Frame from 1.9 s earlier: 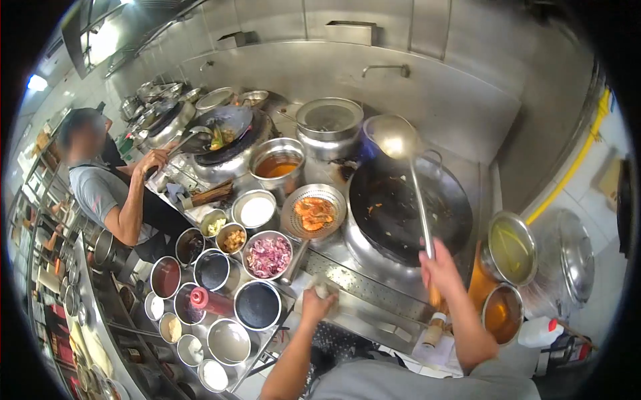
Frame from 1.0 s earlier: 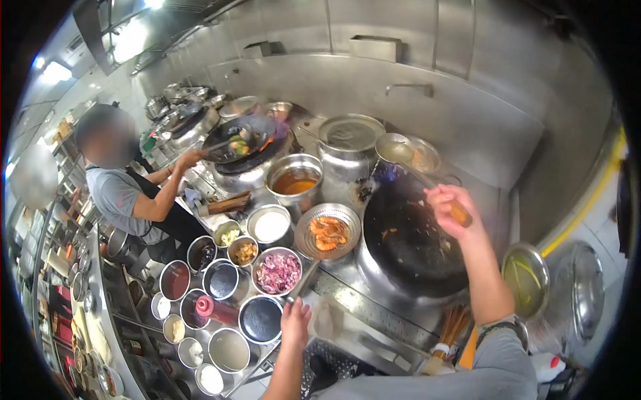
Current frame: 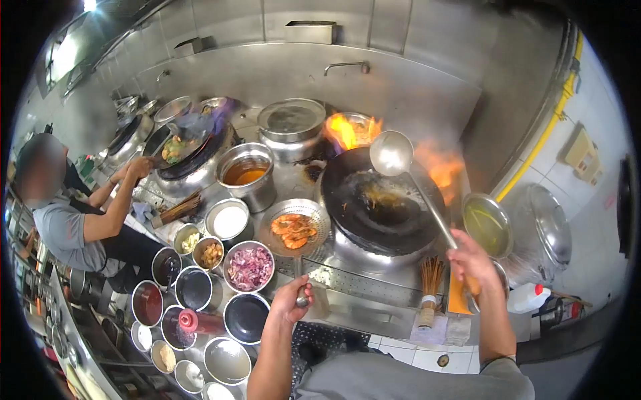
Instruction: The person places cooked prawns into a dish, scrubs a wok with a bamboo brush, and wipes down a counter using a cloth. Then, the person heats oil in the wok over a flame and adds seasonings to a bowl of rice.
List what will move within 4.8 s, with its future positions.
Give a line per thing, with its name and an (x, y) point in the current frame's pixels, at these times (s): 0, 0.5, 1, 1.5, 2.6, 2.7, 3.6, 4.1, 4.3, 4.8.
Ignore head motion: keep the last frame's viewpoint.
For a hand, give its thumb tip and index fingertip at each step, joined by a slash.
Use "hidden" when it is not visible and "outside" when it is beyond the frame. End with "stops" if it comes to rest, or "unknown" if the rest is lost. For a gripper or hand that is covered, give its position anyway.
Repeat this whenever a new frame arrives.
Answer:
long steel ladle with wooden handle: (426, 200) (363, 178) (338, 196) (323, 259) (282, 236) (288, 227) (363, 216) (338, 240) (343, 239) (334, 225)
perforated steel strainer with handle: (294, 230) (273, 213) (264, 209) (278, 223) (287, 229) (287, 219) (284, 213) (271, 209) (287, 221) (286, 226)
cooked orange prawns: (294, 230) (269, 211) (265, 209) (283, 229) (193, 205) (221, 199) (299, 186) (289, 217) (290, 214) (274, 199)
left hand: (305, 276)/(306, 281) (297, 289)/(294, 287) (292, 286)/(288, 284) (280, 263)/(280, 267) (313, 280)/(304, 264) (319, 257)/(317, 258) (314, 276)/(314, 278) (297, 280)/(295, 281) (298, 281)/(301, 282) (289, 279)/(295, 281)
right hand: (451, 255)/(451, 231) (408, 254)/(397, 223) (389, 273)/(385, 236) (353, 276)/(347, 275) (358, 236)/(318, 250) (374, 227)/(349, 241) (421, 239)/(399, 227) (377, 251)/(369, 243) (378, 250)/(369, 244) (390, 243)/(371, 234)

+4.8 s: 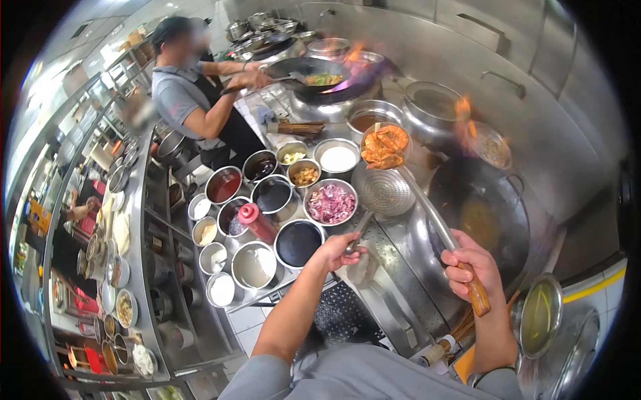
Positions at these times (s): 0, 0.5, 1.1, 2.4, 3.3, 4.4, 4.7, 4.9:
long steel ladle with wooden handle: (423, 202) (184, 252) (109, 308) (204, 207) (500, 231) (522, 245) (507, 185) (466, 125)
cooked orange prawns: (385, 147) (136, 226) (90, 312) (114, 303) (114, 303) hidden hidden hidden
left hand: (357, 233)/(361, 238) (284, 289)/(283, 280) (173, 353)/(179, 352) (221, 285)/(225, 279) (277, 235)/(274, 236) (303, 196)/(296, 197) (300, 194)/(294, 194) (293, 231)/(287, 226)
right hand: (459, 251)/(448, 232) (225, 291)/(218, 266) (120, 313)/(120, 308) (228, 318)/(239, 274) (487, 309)/(496, 284) (498, 317)/(511, 297) (509, 235)/(514, 217) (470, 154)/(477, 145)

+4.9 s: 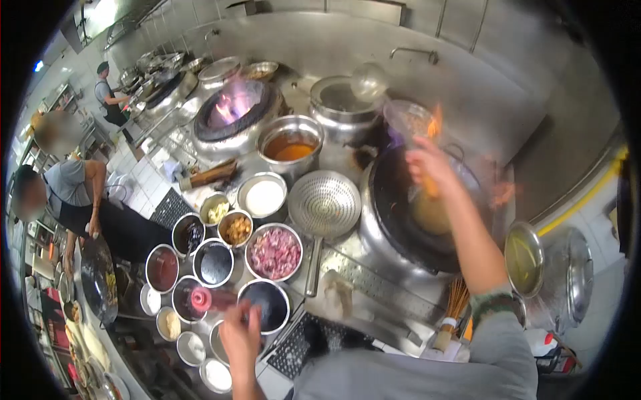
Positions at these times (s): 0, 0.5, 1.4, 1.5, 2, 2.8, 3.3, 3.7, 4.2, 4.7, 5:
long steel ladle with wooden handle: (397, 122) (366, 109) (476, 217) (480, 225) (478, 220) (377, 115) (432, 216) (420, 235) (411, 221) (401, 206) (384, 203)
bamboo wok brush: (452, 313) (452, 313) (452, 313) (452, 313) (452, 313) (452, 313) (452, 313) (455, 312) (491, 283) (448, 230) (500, 215)
left hand: (256, 310)/(248, 305) (273, 372)/(269, 371) (207, 337)/(208, 336) (207, 338)/(207, 338) (201, 328)/(182, 312) (257, 336)/(242, 316) (416, 285)/(423, 270) (427, 231)/(429, 247) (397, 222)/(375, 219) (405, 199)/(388, 190) (337, 221)/(333, 213)
right hand: (411, 154)/(413, 138) (380, 106)/(384, 106) (502, 245)/(498, 249) (502, 253)/(497, 258) (475, 281)/(485, 255) (405, 112)/(405, 114) (460, 239)/(463, 236) (434, 340)/(456, 324) (492, 335)/(498, 307) (465, 254)/(462, 247) (516, 259)/(523, 235)

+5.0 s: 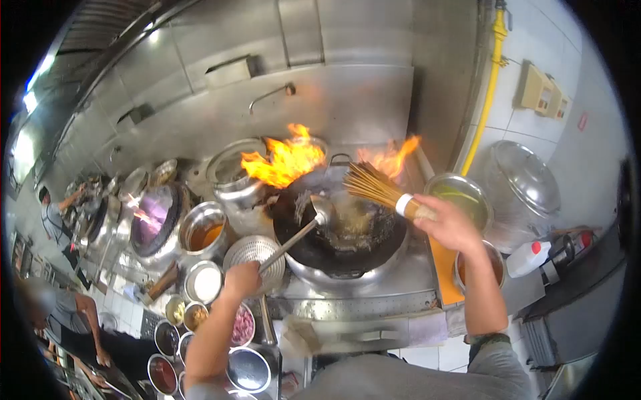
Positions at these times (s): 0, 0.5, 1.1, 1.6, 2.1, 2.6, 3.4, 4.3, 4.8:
long steel ladle with wooden handle: (290, 243) (335, 225) (427, 187) (458, 201) stops
grey cloth: (299, 336) (299, 336) (299, 336) (299, 336) (299, 336) (299, 336) (301, 334) (305, 350) (319, 293)
bamboo wok brush: (389, 195) (406, 207) (392, 197) (372, 220) (337, 204) (320, 213) (321, 220) (370, 194) (329, 206)
left hand: (258, 277)/(253, 273) (348, 283)/(341, 284) (469, 241)/(459, 238) (408, 310)/(402, 292) (339, 309)/(328, 295) (314, 349)/(302, 338) (311, 336)/(290, 321) (297, 343)/(299, 338) (302, 273)/(327, 273)
right hand: (418, 223)/(415, 199) (427, 230)/(428, 217) (426, 216)/(426, 194) (394, 217)/(394, 216) (367, 210)/(357, 201) (354, 225)/(344, 211) (341, 237)/(340, 233) (391, 203)/(390, 202) (351, 225)/(347, 210)

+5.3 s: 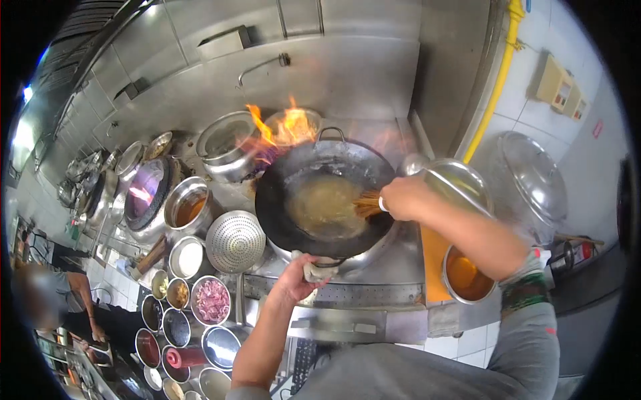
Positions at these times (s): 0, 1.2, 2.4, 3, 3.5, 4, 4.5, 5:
grey cloth: (319, 270) (208, 162) (255, 251) (264, 278) (317, 270) (312, 290) (278, 314) (271, 318)
bamboo wok brush: (374, 204) (409, 289) (425, 223) (391, 256) (366, 106) (307, 206) (419, 198) (299, 219)
large black wok: (325, 200) (218, 125) (306, 181) (322, 205) (323, 199) stops
left hand: (315, 255)/(325, 255) (206, 148)/(207, 148) (252, 230)/(259, 226) (280, 278)/(275, 260) (314, 259)/(320, 255) (297, 274)/(308, 277) (287, 315)/(263, 301) (338, 272)/(328, 259)
right hand: (401, 208)/(400, 206) (420, 325)/(428, 309) (438, 274)/(446, 245) (423, 268)/(415, 250) (364, 135)/(377, 117) (330, 219)/(327, 203) (424, 249)/(435, 230) (325, 229)/(326, 215)

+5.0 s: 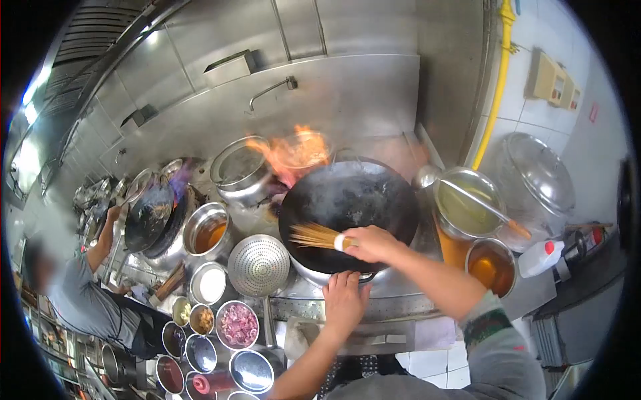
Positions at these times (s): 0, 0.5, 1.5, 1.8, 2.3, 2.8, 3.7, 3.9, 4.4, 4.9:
bamboo wok brush: (324, 239) (451, 229) (425, 289) (425, 289) (425, 289) (425, 289) (425, 289) (425, 289) hidden hidden
large black wok: (349, 216) (348, 205) (327, 239) (327, 239) (327, 239) (327, 239) (327, 239) (327, 239) (327, 239) hidden
steel bowl of white rice: hidden hidden hidden hidden hidden outside (259, 266) (255, 273) (244, 300) (244, 300)
left hand: (369, 286)/(359, 274) (367, 275)/(358, 273) (314, 363)/(288, 354) outside unknown
right hand: (353, 246)/(352, 232) (454, 282)/(469, 256) (383, 352)/(371, 336) outside/(295, 399) outside outside (374, 359)/(367, 348) (359, 371)/(348, 361) outside unknown

